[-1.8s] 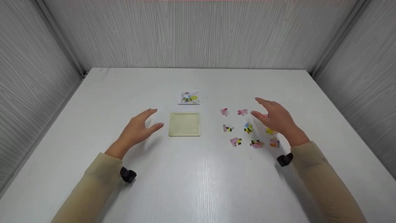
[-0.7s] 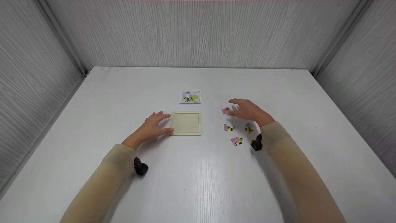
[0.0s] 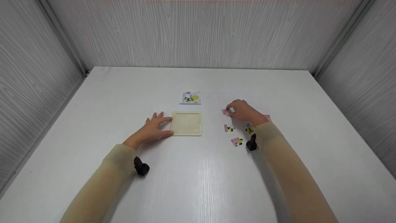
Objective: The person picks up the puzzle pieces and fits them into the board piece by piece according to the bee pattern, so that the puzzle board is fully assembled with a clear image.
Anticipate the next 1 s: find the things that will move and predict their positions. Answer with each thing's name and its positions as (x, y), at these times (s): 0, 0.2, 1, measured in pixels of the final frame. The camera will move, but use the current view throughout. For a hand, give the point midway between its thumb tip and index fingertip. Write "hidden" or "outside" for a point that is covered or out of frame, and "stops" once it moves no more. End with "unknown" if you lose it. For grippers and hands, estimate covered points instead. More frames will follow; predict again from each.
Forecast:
pink corner puzzle piece: (226, 112) (225, 112) (211, 112)
right hand: (225, 109) (226, 109) (212, 109)

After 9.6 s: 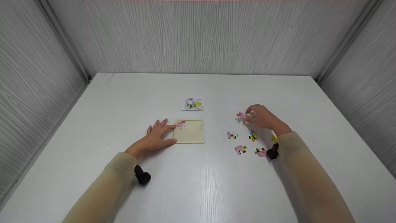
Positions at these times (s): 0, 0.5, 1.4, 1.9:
pink edge puzzle piece with red tab: (241, 116) (233, 116) (213, 117) (205, 119)
right hand: (242, 114) (234, 114) (215, 117) (206, 118)

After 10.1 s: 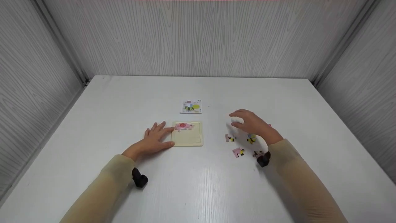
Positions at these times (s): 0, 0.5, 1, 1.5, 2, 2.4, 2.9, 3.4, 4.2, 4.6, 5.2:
pink corner puzzle piece with yellow tab: (269, 126) (269, 126) (269, 126) (269, 126) (267, 127) (268, 128) (265, 126) (253, 124) (233, 123) (224, 125) (211, 126)
right hand: (228, 117) (247, 116) (263, 119) (267, 124) (267, 125) (267, 125) (265, 124) (253, 122) (233, 122) (225, 123) (212, 124)

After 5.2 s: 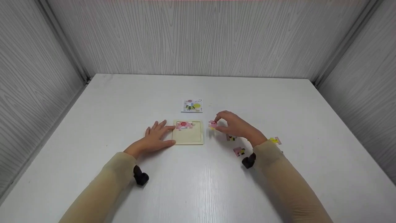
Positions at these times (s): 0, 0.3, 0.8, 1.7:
pink corner puzzle piece with yellow tab: (212, 125) (207, 125) (200, 125) hidden
right hand: (212, 123) (206, 123) (200, 123) unknown

